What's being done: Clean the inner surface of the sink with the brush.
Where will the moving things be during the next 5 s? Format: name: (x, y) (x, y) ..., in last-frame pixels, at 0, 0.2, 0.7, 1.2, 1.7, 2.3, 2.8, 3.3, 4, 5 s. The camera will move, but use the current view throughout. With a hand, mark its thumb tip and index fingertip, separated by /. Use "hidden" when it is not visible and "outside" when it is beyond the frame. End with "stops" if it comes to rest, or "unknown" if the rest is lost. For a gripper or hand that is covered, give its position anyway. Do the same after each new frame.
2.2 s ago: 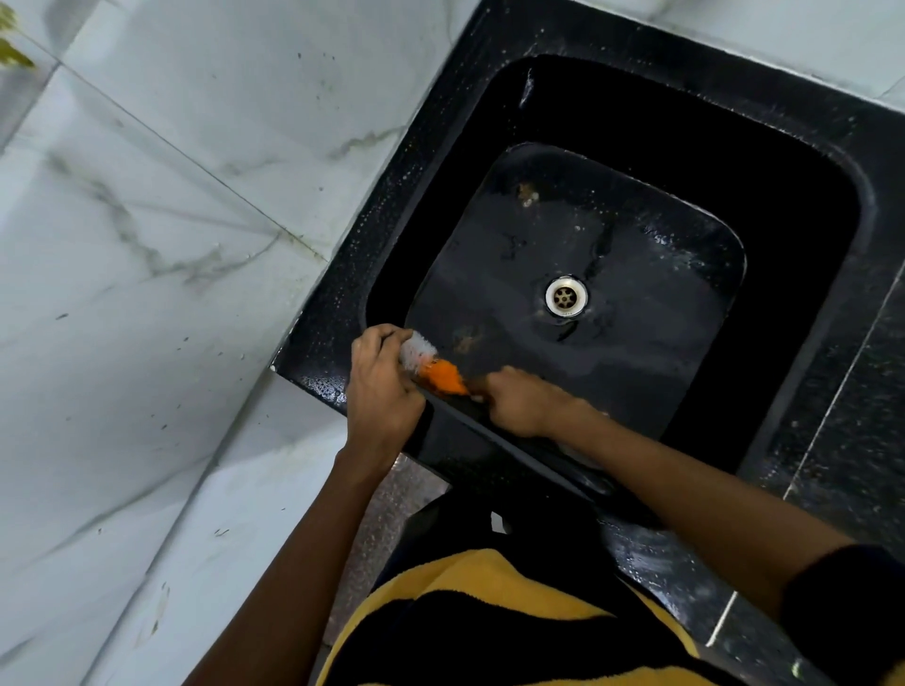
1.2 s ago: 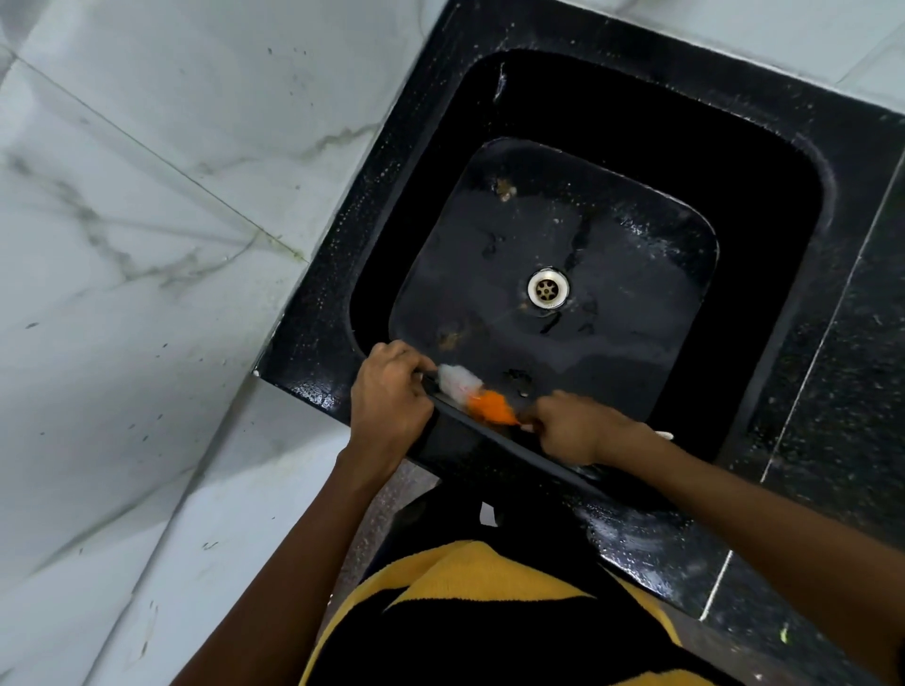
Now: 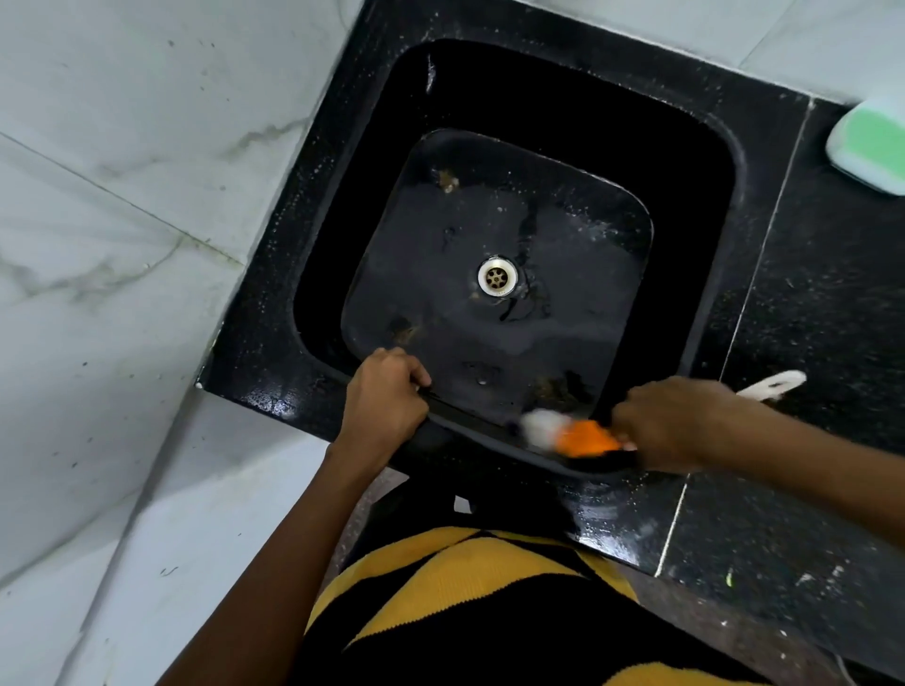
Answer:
orange and white scrub brush: (591, 438) (573, 437) (596, 420) (586, 444) (566, 428) (614, 399) (639, 324) (633, 343) (628, 351) (644, 268)
left hand: (405, 397)/(427, 387) (420, 403)/(442, 389) (427, 408)/(447, 393) (433, 408)/(453, 395) (444, 413)/(464, 396) (468, 411)/(489, 401) (470, 409)/(491, 394) stops
right hand: (639, 446)/(628, 445) (595, 428)/(589, 423) (626, 423)/(619, 418) (609, 445)/(608, 440) (597, 447)/(596, 430) (640, 392)/(647, 374) (663, 300)/(674, 299) (654, 314)/(658, 305) (644, 322)/(650, 325) (660, 249)/(660, 253)

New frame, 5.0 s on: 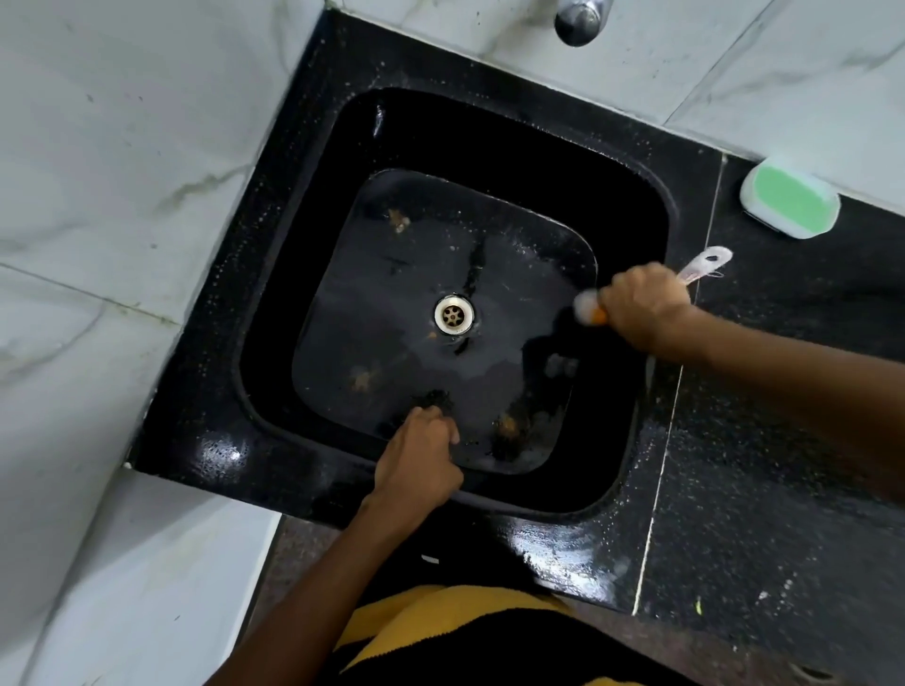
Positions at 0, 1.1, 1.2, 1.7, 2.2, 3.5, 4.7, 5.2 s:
orange and white scrub brush: (598, 310) (384, 293) (417, 253) (400, 239) (435, 204) (429, 334) (366, 364) (419, 346)
left hand: (441, 458)/(456, 438) (417, 421)/(423, 413) (417, 419)/(423, 411) (420, 412)/(424, 406) (419, 421)/(423, 415) (416, 425)/(419, 418) stops
right hand: (612, 293)/(611, 295) (414, 304)/(412, 309) (449, 270)/(448, 277) (427, 256)/(430, 261) (459, 220)/(461, 222) (453, 357)/(465, 357) (400, 369)/(406, 370) (446, 364)/(454, 362)

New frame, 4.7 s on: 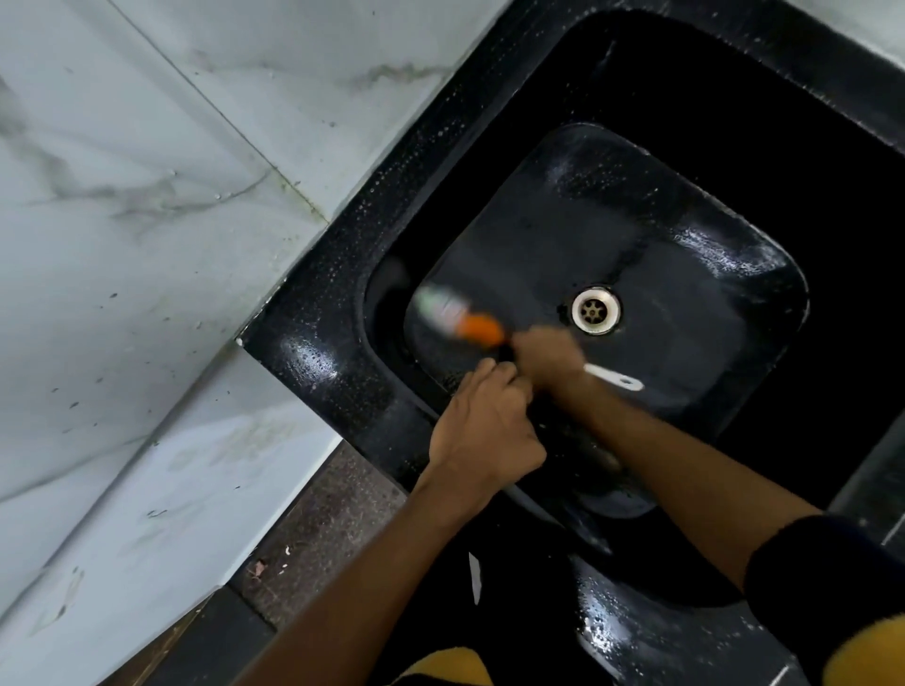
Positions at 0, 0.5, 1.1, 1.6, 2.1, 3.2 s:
orange and white scrub brush: (482, 330) (545, 331) (631, 413) (648, 417) (714, 418) (607, 481)
right hand: (517, 348)/(521, 351) (570, 362)/(578, 363) (663, 409)/(664, 398) (685, 402)/(687, 395) (748, 389)/(745, 375) (662, 491)/(649, 482)

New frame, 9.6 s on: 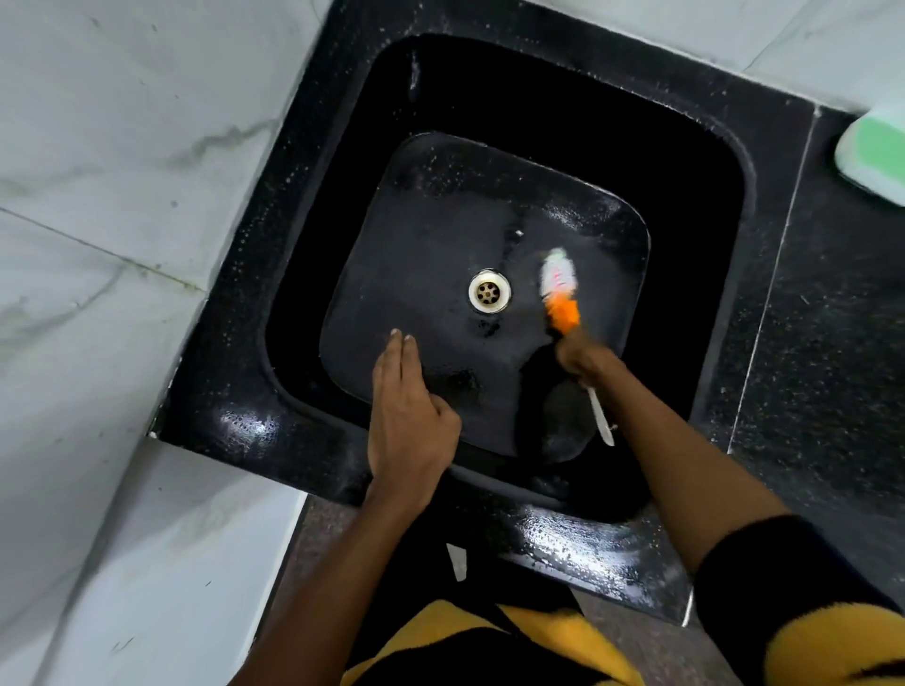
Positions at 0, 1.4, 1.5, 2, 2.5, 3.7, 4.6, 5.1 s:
orange and white scrub brush: (564, 314) (452, 301) (461, 346) (538, 309) (511, 318) (509, 348) (540, 314) (514, 325)
left hand: (424, 395)/(405, 335) (434, 394)/(410, 336) (434, 396)/(408, 338) (437, 393)/(409, 336) (438, 394)/(411, 338) stops
right hand: (552, 354)/(547, 350) (473, 329)/(477, 326) (490, 362)/(493, 366) (561, 314)/(585, 314) (538, 335)/(550, 341) (537, 361)/(535, 363) (570, 323)/(567, 321) (538, 331)/(536, 338)

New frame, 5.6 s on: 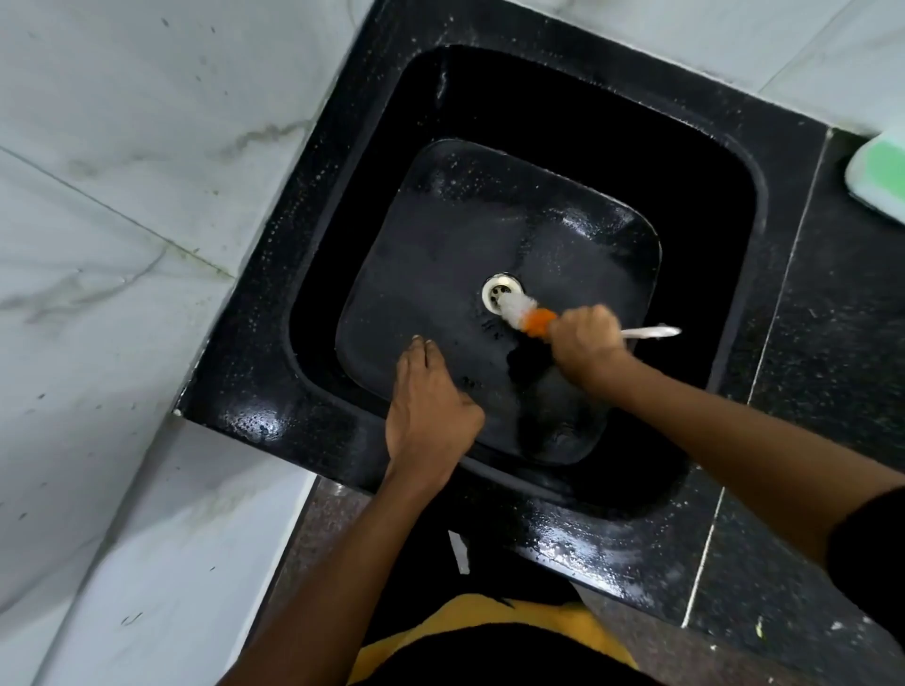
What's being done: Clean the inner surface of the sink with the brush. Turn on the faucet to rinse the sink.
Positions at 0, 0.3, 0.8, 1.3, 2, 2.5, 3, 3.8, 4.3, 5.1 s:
orange and white scrub brush: (540, 322) (525, 319) (534, 330) (541, 311) (532, 329) (534, 328) (545, 334) (551, 314) (552, 307) (448, 288)
left hand: (456, 391)/(424, 339) (458, 394)/(430, 341) (457, 391)/(425, 340) (459, 391)/(426, 337) (462, 390)/(428, 339) (460, 392)/(430, 340) (478, 392)/(470, 373) (535, 407)/(529, 415) (508, 375)/(538, 367) (425, 339)/(446, 349)
right hand: (559, 327)/(556, 329) (539, 329)/(533, 328) (553, 346)/(547, 350) (568, 341)/(570, 341) (564, 341)/(562, 341) (565, 341)/(562, 341) (548, 359)/(538, 377) (538, 331)/(516, 345) (543, 325)/(523, 326) outside

